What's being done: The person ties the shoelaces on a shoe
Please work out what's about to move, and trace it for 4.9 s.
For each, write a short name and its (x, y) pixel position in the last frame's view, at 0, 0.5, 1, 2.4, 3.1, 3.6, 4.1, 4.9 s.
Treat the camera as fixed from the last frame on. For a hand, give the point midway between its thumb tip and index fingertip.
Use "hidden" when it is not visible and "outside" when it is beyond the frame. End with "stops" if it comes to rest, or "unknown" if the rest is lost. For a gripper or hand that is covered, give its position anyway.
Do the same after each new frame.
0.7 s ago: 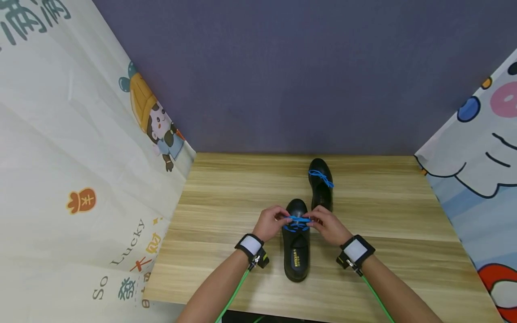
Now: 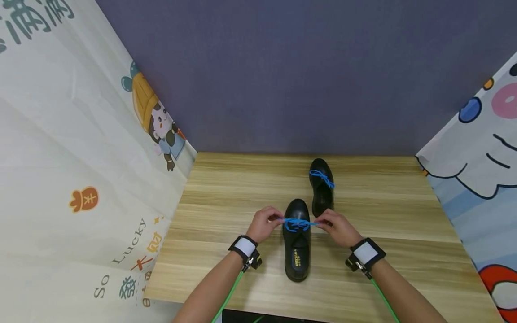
left hand: (286, 220) (276, 226) (268, 232) (289, 236) (288, 235) (287, 235) (285, 237) (280, 237)
right hand: (320, 226) (338, 230) (352, 235) (316, 236) (315, 239) (319, 236) (318, 239) (325, 239)

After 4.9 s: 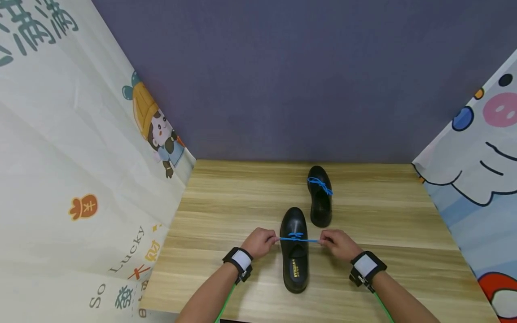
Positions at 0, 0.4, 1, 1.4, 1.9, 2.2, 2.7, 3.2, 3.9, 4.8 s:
left hand: (278, 244) (275, 244) (277, 246) (276, 245) (281, 239) (284, 233) (286, 227) (292, 229) stops
right hand: (324, 245) (325, 247) (324, 248) (324, 253) (319, 244) (315, 235) (309, 226) (303, 224) (301, 225) (298, 230)

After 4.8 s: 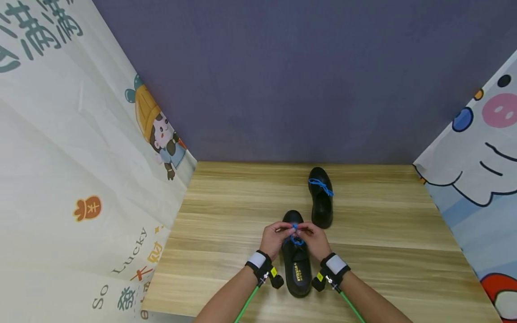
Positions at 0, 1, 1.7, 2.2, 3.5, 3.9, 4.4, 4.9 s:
right hand: (300, 231) (298, 234) (297, 235) (300, 233) (302, 240) (303, 241) stops

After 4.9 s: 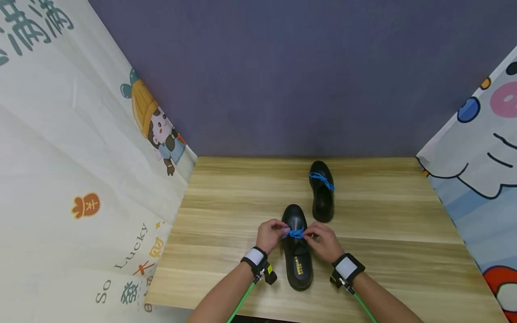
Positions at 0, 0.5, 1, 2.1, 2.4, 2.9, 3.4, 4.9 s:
left hand: (291, 229) (288, 232) (292, 235) (293, 235) (293, 236) (290, 232) (292, 235) (286, 240)

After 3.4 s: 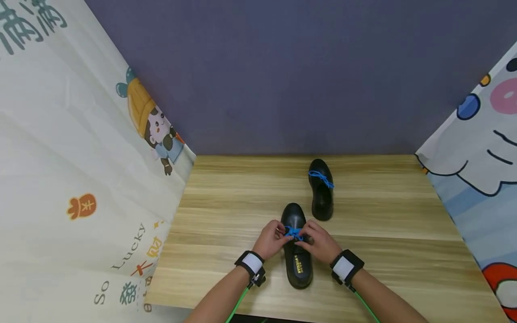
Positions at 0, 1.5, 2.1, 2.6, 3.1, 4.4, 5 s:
right hand: (300, 243) (311, 240) (307, 233) (305, 239) (303, 240) (314, 228) (302, 237)

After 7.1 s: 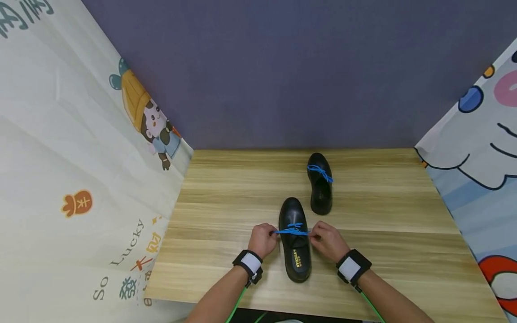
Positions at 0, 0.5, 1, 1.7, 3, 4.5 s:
left hand: (279, 234) (278, 234) (277, 235) (287, 222) stops

